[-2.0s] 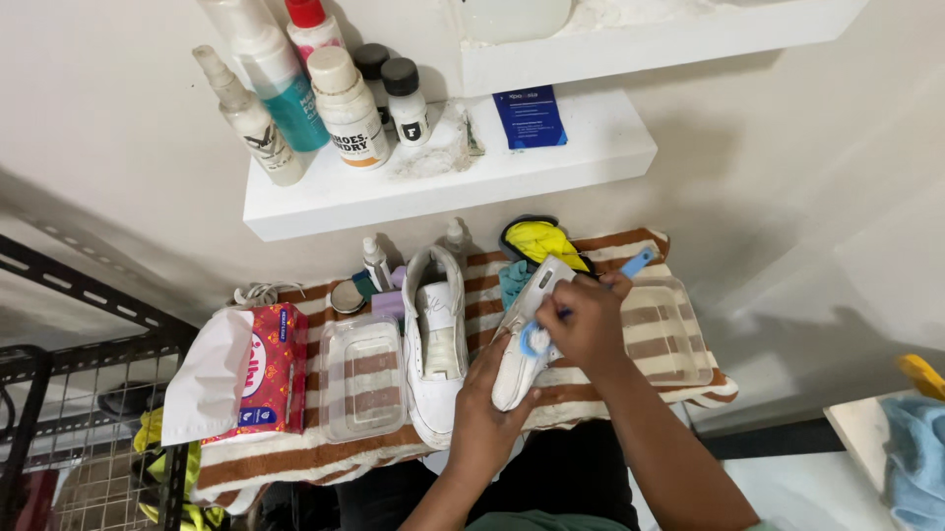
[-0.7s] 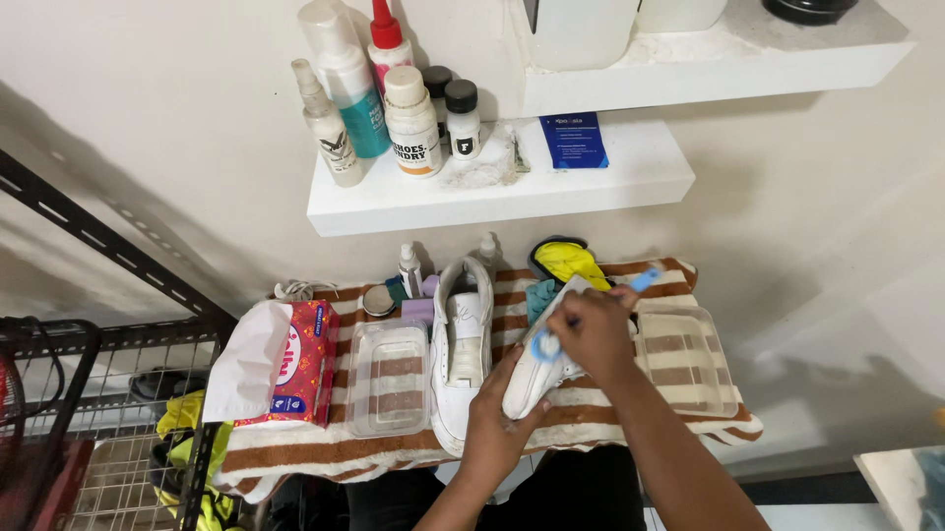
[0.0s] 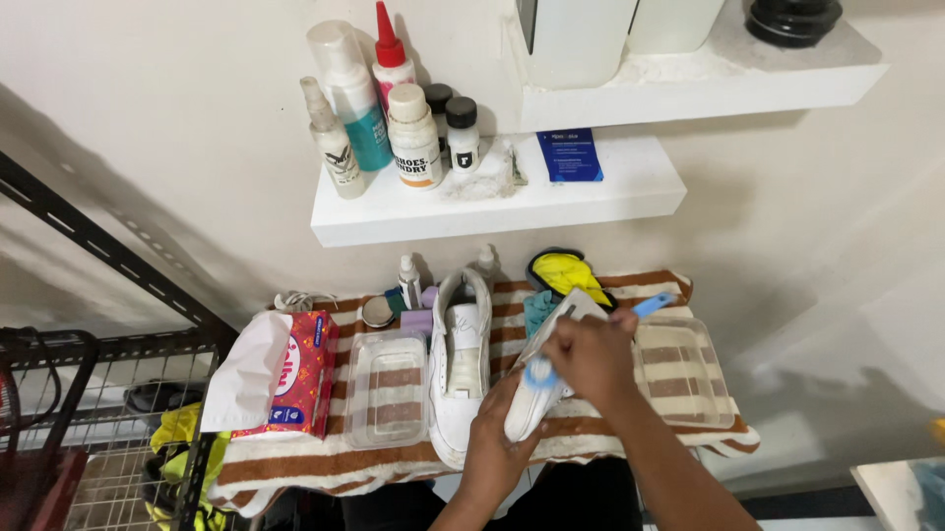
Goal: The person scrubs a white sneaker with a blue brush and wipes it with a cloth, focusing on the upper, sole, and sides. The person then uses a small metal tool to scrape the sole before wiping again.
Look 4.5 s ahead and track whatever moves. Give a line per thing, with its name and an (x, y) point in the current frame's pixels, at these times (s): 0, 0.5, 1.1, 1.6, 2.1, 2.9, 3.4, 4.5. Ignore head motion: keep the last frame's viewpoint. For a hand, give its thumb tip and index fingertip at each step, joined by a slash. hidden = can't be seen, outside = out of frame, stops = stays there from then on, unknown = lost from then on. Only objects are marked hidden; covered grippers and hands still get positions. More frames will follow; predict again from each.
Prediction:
blue scrub brush: (602, 336) (601, 318) (565, 355) (589, 345) (607, 330) (601, 333) (606, 328) (589, 329)
left hand: (547, 430)/(525, 379) (550, 430)/(528, 377) (554, 420)/(528, 370) (554, 412)/(528, 359) (557, 411)/(530, 353) (554, 416)/(529, 358) (553, 419)/(528, 364) (544, 427)/(525, 374)
right hand: (556, 344)/(568, 362) (553, 338)/(568, 352) (534, 369)/(542, 387) (553, 357)/(565, 376) (566, 343)/(578, 366) (562, 344)/(570, 364) (557, 351)/(568, 366) (552, 343)/(566, 360)

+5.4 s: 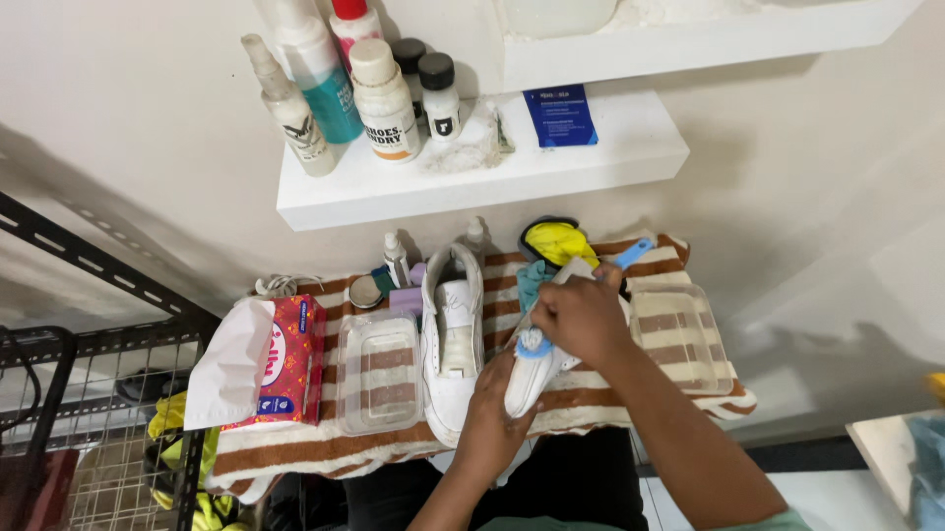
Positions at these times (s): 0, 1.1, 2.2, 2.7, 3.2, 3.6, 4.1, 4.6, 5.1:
white sneaker: (546, 336) (548, 327) (547, 323) (554, 317) (528, 311) (537, 297) (551, 303) (560, 300) (551, 297)
blue scrub brush: (588, 296) (611, 302) (608, 312) (569, 326) (738, 328) (770, 361) (769, 363) (744, 330) (780, 319)
left hand: (542, 407)/(517, 353) (544, 400)/(519, 343) (543, 394)/(515, 339) (538, 398)/(513, 343) (495, 362)/(439, 326) (543, 398)/(504, 325) (583, 378)/(542, 349) (631, 354)/(646, 314) (622, 371)/(653, 322)
right hand: (536, 325)/(550, 340) (557, 321)/(563, 337) (557, 329)/(566, 348) (531, 338)/(542, 359) (693, 314)/(697, 338) (714, 341)/(715, 372) (713, 339)/(714, 367) (687, 311)/(693, 338) (704, 317)/(701, 347)

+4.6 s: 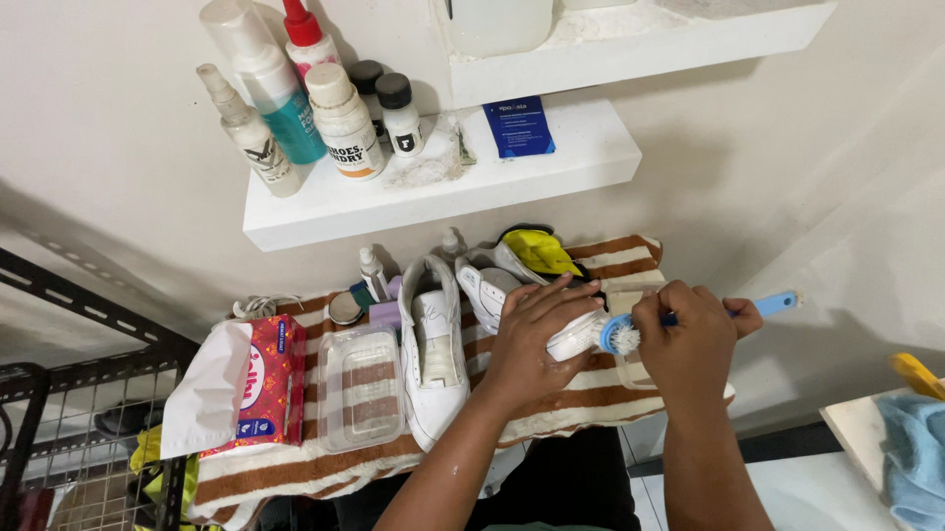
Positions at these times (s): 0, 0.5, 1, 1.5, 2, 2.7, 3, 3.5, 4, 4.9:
white sneaker: (523, 301) (517, 299) (520, 301) (519, 298) (517, 302) (510, 302) (511, 306) (516, 303) (519, 311) (526, 327)
blue scrub brush: (700, 319) (729, 305) (718, 319) (697, 334) (686, 337) (665, 330) (669, 327) (673, 330) (691, 330) (653, 355)
left hand: (594, 349)/(604, 308) (589, 366)/(614, 316) (603, 364)/(619, 315) (595, 365)/(616, 311) (598, 356)/(611, 310) (587, 348)/(600, 302) (577, 363)/(599, 315) (600, 385)/(604, 333) (581, 408)/(602, 349) (585, 415)/(596, 361)
right hand: (647, 304)/(655, 329) (661, 308)/(659, 337) (670, 314)/(665, 345) (658, 314)/(656, 345) (644, 315)/(643, 348) (634, 308)/(631, 335) (630, 320)/(628, 351) (630, 335)/(635, 364) (632, 339)/(642, 362) (607, 354)/(616, 367)

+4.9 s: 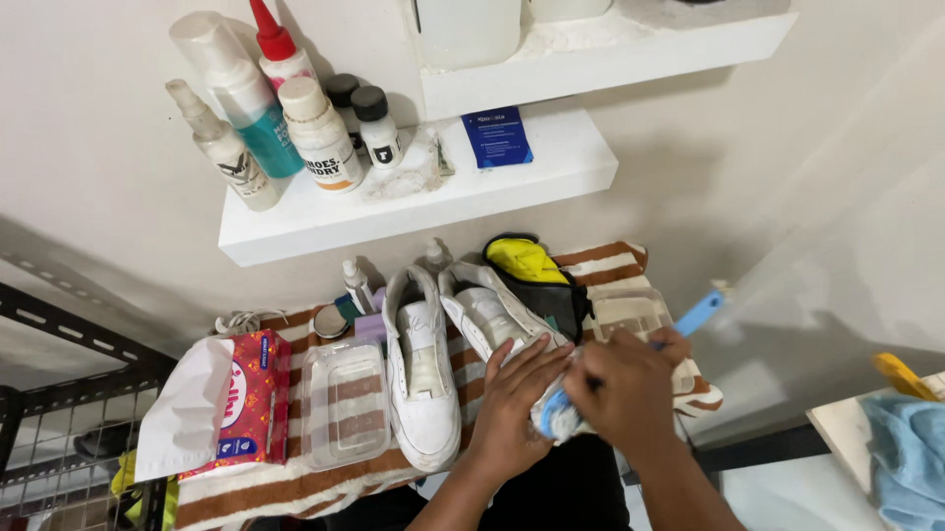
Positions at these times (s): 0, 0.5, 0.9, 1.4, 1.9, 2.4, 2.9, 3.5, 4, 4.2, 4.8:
white sneaker: (505, 333) (499, 335) (496, 337) (494, 334) (488, 332) (490, 330) (492, 329) (507, 321) (496, 341) (468, 353) (424, 374)
blue scrub brush: (633, 357) (615, 363) (632, 342) (613, 353) (603, 362) (594, 372) (690, 335) (725, 348) (762, 357) (704, 359) (616, 348)
left hand: (566, 420)/(576, 365) (549, 426)/(555, 375) (537, 423)/(543, 377) (530, 425)/(537, 382) (520, 425)/(535, 381) (529, 422)/(536, 378) (513, 402)/(504, 358) (553, 404)/(551, 350) (583, 387)/(617, 348) (565, 379)/(581, 348) (518, 385)/(529, 352)
right hand: (588, 358)/(597, 371) (569, 368)/(582, 385) (571, 360)/(582, 374) (562, 368)/(573, 387) (561, 367)/(575, 391) (555, 376)/(566, 398) (639, 323)/(644, 347) (675, 333)/(678, 357) (709, 348)/(712, 377) (648, 357)/(650, 399) (576, 346)/(584, 365)

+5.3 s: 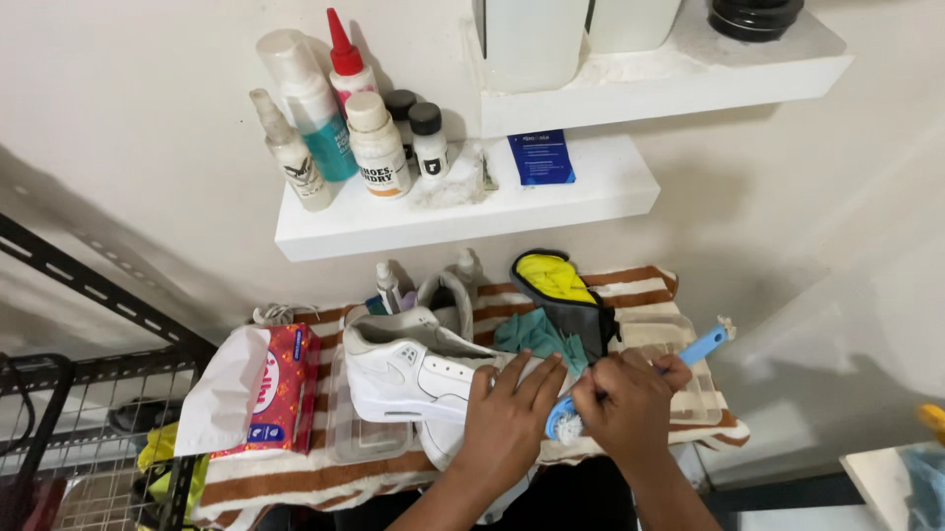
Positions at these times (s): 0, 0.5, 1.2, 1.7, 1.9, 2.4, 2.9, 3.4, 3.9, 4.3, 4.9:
white sneaker: (450, 379) (449, 375) (442, 373) (443, 372) (447, 369) (450, 367) (450, 364) (460, 363) (516, 368) (561, 332) (540, 350)
blue scrub brush: (639, 378) (629, 377) (642, 373) (653, 370) (657, 354) (660, 361) (665, 363) (675, 371) (690, 406) (689, 386) (643, 388)
left hand: (573, 429)/(561, 370) (539, 405)/(558, 374) (526, 405)/(556, 372) (526, 402)/(558, 372) (525, 401)/(561, 374) (524, 415)/(567, 391) (529, 418)/(570, 393) (531, 415)/(581, 391) (581, 446)/(616, 405) (598, 423)/(599, 375) (535, 429)/(555, 375)
right hand: (601, 377)/(610, 395) (589, 380)/(603, 404) (601, 367)/(612, 394) (610, 366)/(619, 392) (611, 360)/(623, 385) (610, 371)/(621, 390) (608, 378)/(622, 402) (634, 368)/(643, 392) (660, 358)/(667, 398) (682, 348)/(674, 387) (605, 369)/(606, 404)

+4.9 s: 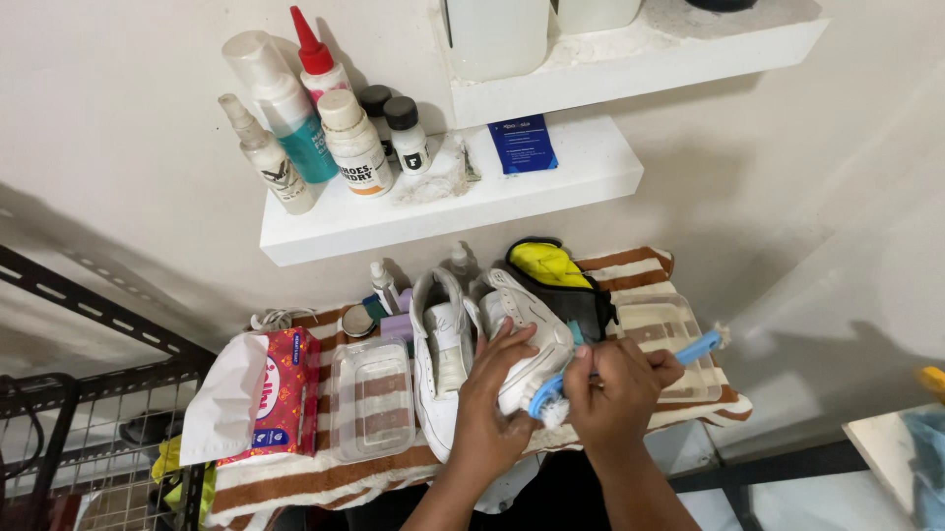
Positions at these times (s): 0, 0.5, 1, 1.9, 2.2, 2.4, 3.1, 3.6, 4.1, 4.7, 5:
white sneaker: (526, 339) (523, 352) (521, 353) (524, 352) (523, 349) (521, 353) (514, 348) (506, 368) (516, 363) (535, 344) (542, 339)
blue scrub brush: (629, 370) (619, 380) (639, 393) (653, 358) (641, 362) (643, 351) (658, 334) (590, 334) (618, 334) (622, 338) (625, 340)
left hand: (526, 418)/(542, 363) (543, 423)/(545, 371) (552, 453)/(555, 391) (556, 446)/(560, 390) (547, 446)/(555, 388) (546, 433)/(547, 384) (513, 402)/(483, 354) (503, 407)/(469, 358) (527, 409)/(506, 361) (541, 396)/(516, 341) (556, 396)/(516, 331)
right hand: (590, 354)/(593, 388) (577, 370)/(593, 401) (585, 384)/(599, 410) (599, 363)/(613, 391) (589, 363)/(608, 392) (585, 359)/(594, 380) (630, 325)/(641, 356) (556, 325)/(569, 357) (575, 327)/(591, 359) (566, 332)/(578, 369) (565, 332)/(580, 372)

